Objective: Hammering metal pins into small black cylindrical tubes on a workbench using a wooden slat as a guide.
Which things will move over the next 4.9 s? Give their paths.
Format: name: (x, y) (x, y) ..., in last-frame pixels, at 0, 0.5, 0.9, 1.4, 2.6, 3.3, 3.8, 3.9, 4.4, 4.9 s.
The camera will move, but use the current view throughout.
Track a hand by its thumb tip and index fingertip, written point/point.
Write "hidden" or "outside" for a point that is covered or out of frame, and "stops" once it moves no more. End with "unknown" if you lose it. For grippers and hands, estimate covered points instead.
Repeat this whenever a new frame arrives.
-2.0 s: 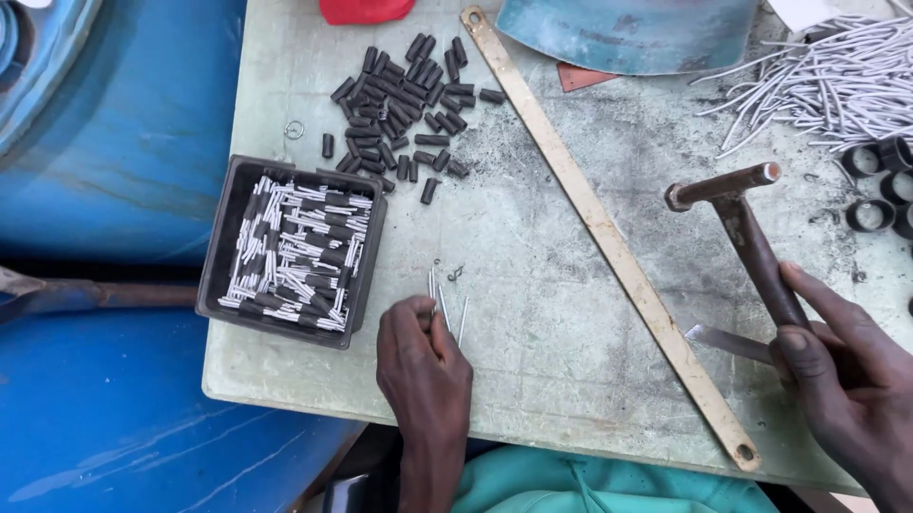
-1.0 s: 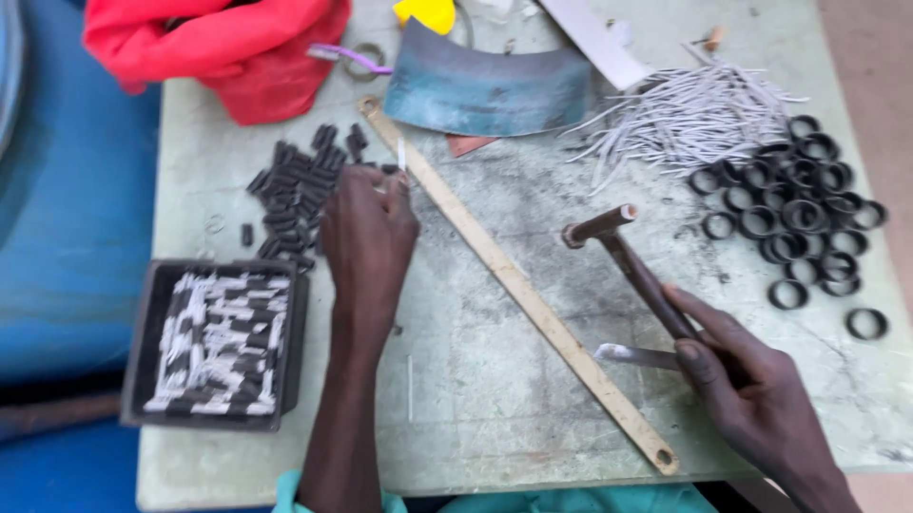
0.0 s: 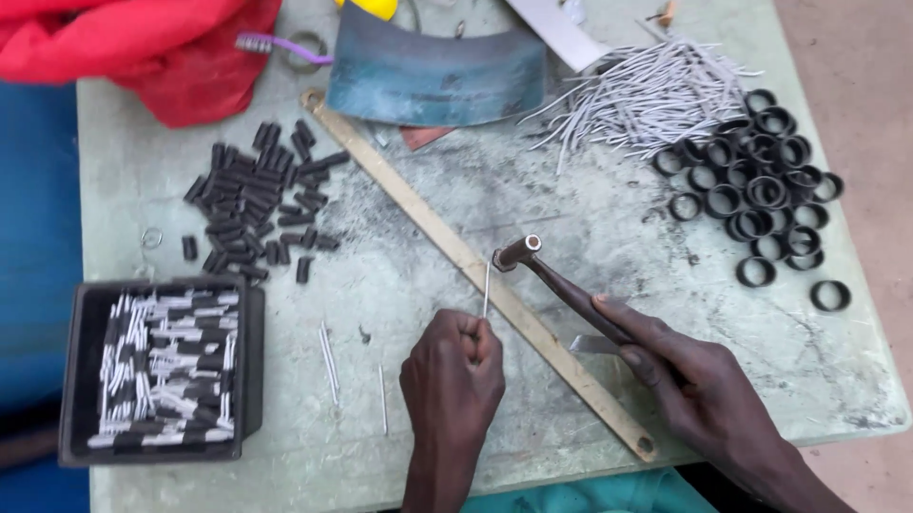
small metal hammer: (559, 288) (559, 284) (554, 275) (555, 278) (535, 300) (531, 301) (534, 291) (533, 290) (526, 296) (464, 254)
thin silver pin: (486, 289) (476, 292) (457, 284) (457, 298) (461, 300) (465, 302) (466, 299) (466, 296) (462, 300) (480, 332)
left hand: (483, 332)/(478, 344) (484, 343)/(477, 346) (475, 313)/(470, 319) (462, 333)/(460, 333) (455, 324)/(453, 328) (455, 324)/(457, 328) (453, 319)/(453, 321) (454, 318)/(453, 320) (455, 317)/(455, 321) (441, 333)/(454, 321)
right hand: (626, 355)/(601, 298) (634, 353)/(608, 298) (612, 349)/(595, 292) (617, 352)/(597, 295) (617, 360)/(582, 314) (637, 363)/(580, 314) (625, 356)/(579, 306) (632, 354)/(579, 305) (627, 367)/(568, 309) (511, 343)/(521, 328)

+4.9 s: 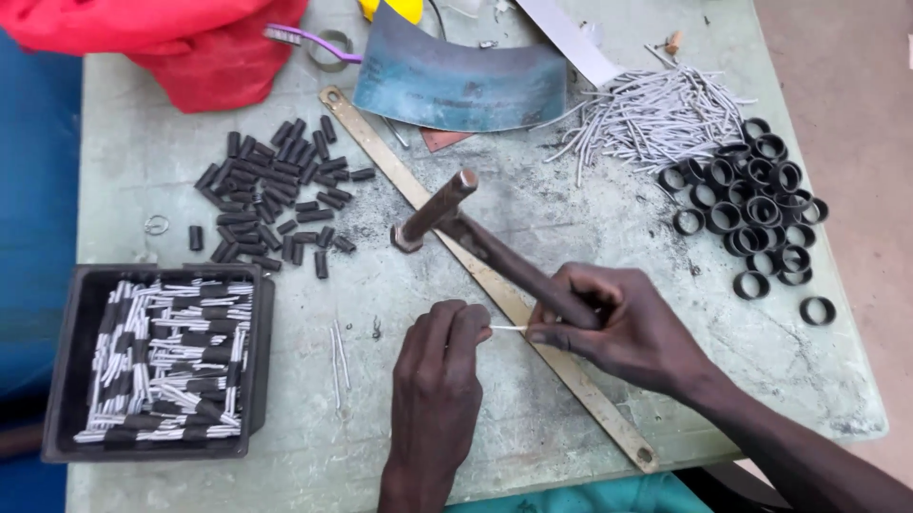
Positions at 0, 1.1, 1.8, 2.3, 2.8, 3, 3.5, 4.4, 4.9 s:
small metal hammer: (492, 252) (569, 287) (570, 284) (563, 288) (540, 297) (541, 311) (566, 286) (550, 300) (537, 302)
thin silver pin: (508, 328) (475, 298) (467, 305) (482, 298) (479, 305) (474, 306) (476, 291) (468, 303) (470, 304)
left hand: (470, 327)/(487, 315) (480, 326)/(472, 311) (449, 334)/(449, 328) (468, 327)/(470, 323) (466, 330)/(472, 325) (463, 331)/(467, 328) (461, 321)/(459, 321) (455, 333)/(458, 327) (454, 333)/(462, 336)
right hand: (536, 341)/(546, 326) (606, 363)/(603, 328) (611, 361)/(601, 293) (622, 364)/(608, 306) (615, 366)/(578, 311) (624, 364)/(588, 333) (628, 358)/(612, 307) (610, 367)/(591, 315) (614, 365)/(579, 321)

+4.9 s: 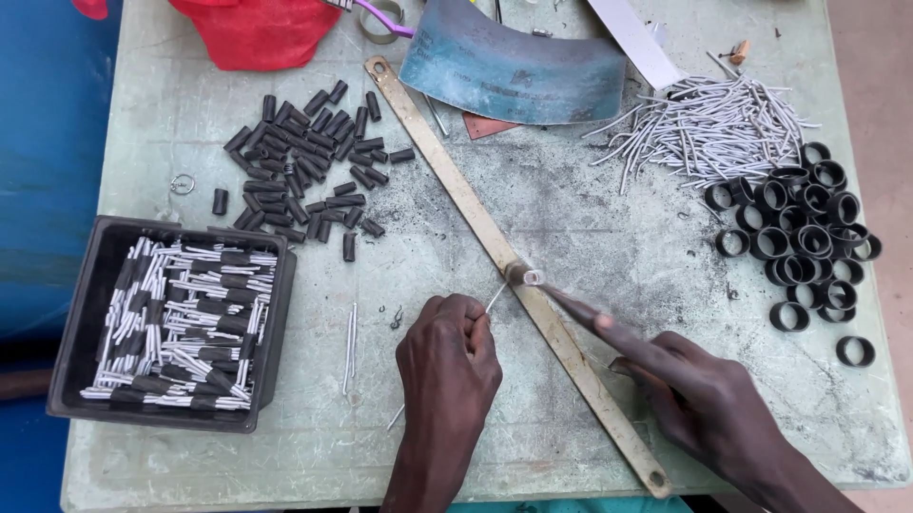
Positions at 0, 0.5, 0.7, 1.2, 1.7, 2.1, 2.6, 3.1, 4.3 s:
small metal hammer: (566, 302) (573, 309) (598, 291) (566, 303) (573, 297) (571, 311) (564, 311) (568, 304) (669, 268)
left hand: (475, 325)/(484, 329) (475, 322)/(482, 324) (483, 323)/(485, 321) (480, 322)/(487, 326) (471, 326)/(472, 322) (479, 328)/(472, 332) (479, 331)/(474, 333) (477, 328)/(475, 332) (496, 321)/(496, 321)
right hand: (640, 376)/(611, 327) (636, 375)/(620, 335) (653, 368)/(642, 316) (641, 374)/(609, 325) (633, 373)/(618, 321) (636, 382)/(616, 336) (638, 374)/(612, 334) (635, 369)/(617, 328) (698, 356)/(710, 294)

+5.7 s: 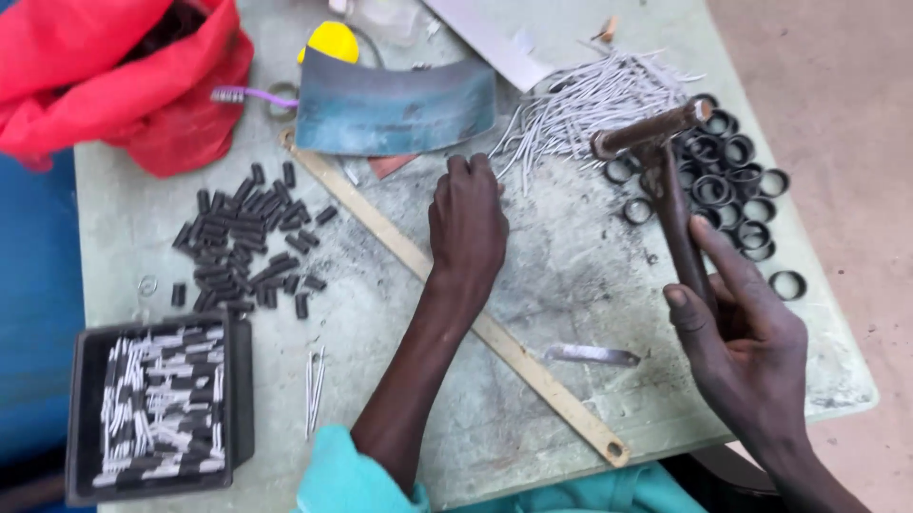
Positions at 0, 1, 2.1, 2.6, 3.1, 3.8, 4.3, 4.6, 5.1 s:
small metal hammer: (671, 207) (476, 269) (541, 275) (519, 298) (503, 297) (477, 315) (476, 312) (465, 325) (493, 312)
thin silver pin: hidden (427, 360) (406, 322) (425, 321) (420, 325) (423, 321) (423, 322) (420, 325) (436, 316)
left hand: (495, 189)/(487, 175) (448, 370)/(453, 369) (402, 353)/(401, 361) (412, 353)/(412, 340) (405, 350)/(401, 343) (408, 360)/(412, 358) (411, 363)/(413, 363) (407, 360)/(411, 363) (422, 346)/(424, 341)
right hand: (670, 292)/(702, 221) (453, 374)/(478, 361) (554, 363)/(570, 365) (543, 378)/(546, 369) (547, 361)/(534, 303) (541, 374)/(511, 328) (553, 367)/(512, 329) (544, 383)/(497, 343) (553, 375)/(525, 329)

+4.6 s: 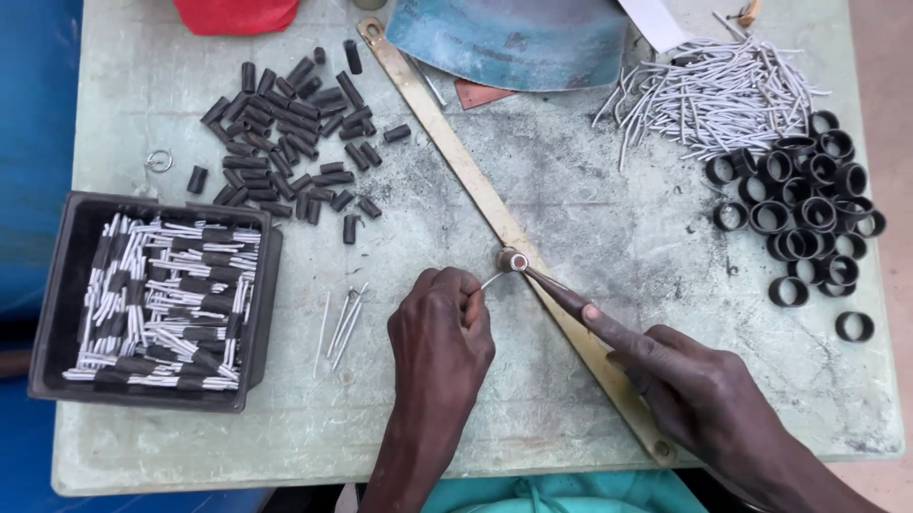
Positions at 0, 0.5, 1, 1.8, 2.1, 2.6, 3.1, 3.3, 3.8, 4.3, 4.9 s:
small metal hammer: (553, 289) (594, 282) (605, 285) (596, 283) (596, 284) (566, 298) (571, 302) (550, 299) (581, 295) (605, 268) (585, 284)
thin silver pin: (492, 279) (510, 273) (502, 273) (510, 282) (509, 278) (495, 285) (493, 285) (486, 286) (490, 277) (507, 270) (503, 278)
left hand: (465, 313)/(477, 318) (486, 302)/(490, 298) (484, 299)/(482, 283) (490, 311)/(489, 308) (483, 303)/(483, 301) (477, 300)/(474, 301) (468, 309)/(471, 309) (462, 305)/(469, 307) (458, 297)/(464, 310) (478, 290)/(469, 296) (484, 297)/(471, 299)
right hand: (632, 370)/(596, 316) (649, 364)/(637, 308) (661, 368)/(654, 309) (649, 367)/(640, 305) (647, 367)/(636, 305) (625, 378)/(607, 324) (627, 376)/(609, 331) (623, 370)/(588, 322) (637, 371)/(623, 321) (653, 357)/(649, 292) (642, 365)/(624, 307)

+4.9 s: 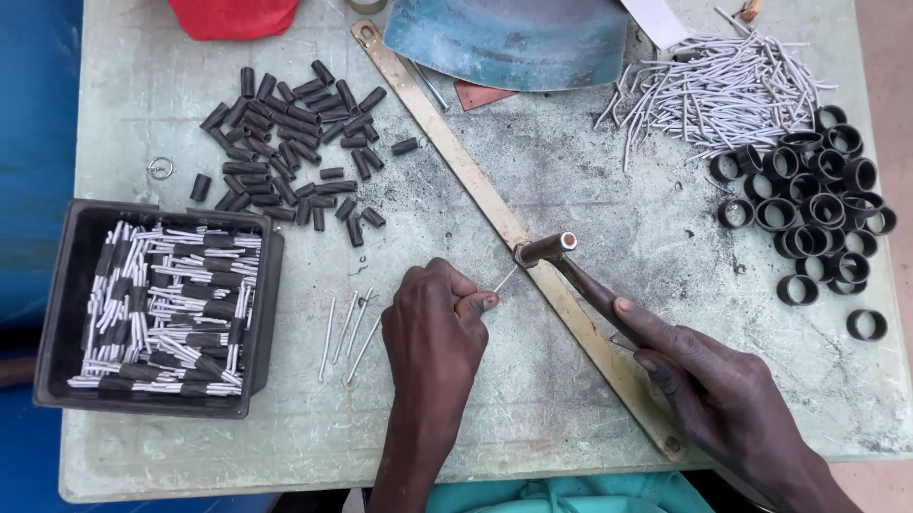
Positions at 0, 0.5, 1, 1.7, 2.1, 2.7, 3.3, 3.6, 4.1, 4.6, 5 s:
small metal hammer: (588, 285) (573, 297) (576, 280) (568, 281) (575, 276) (599, 307) (608, 298) (596, 322) (602, 329) (583, 315) (603, 315)
thin silver pin: (505, 279) (498, 287) (501, 273) (500, 273) (506, 279) (525, 292) (527, 294) (518, 300) (509, 296) (508, 293) (514, 290)
left hand: (486, 299)/(473, 300) (485, 295)/(474, 313) (488, 292)/(471, 319) (489, 290)/(470, 314) (486, 299)/(473, 304) (495, 306)/(467, 299) (488, 298)/(472, 304) (491, 306)/(471, 313) stops
right hand: (646, 367)/(628, 308) (642, 372)/(616, 330) (648, 347)/(622, 313) (665, 354)/(612, 310) (638, 343)/(618, 307) (665, 378)/(644, 329) (667, 377)/(656, 323) (656, 393)/(638, 351) (670, 378)/(645, 359) (663, 381)/(632, 341) (665, 371)/(648, 346)

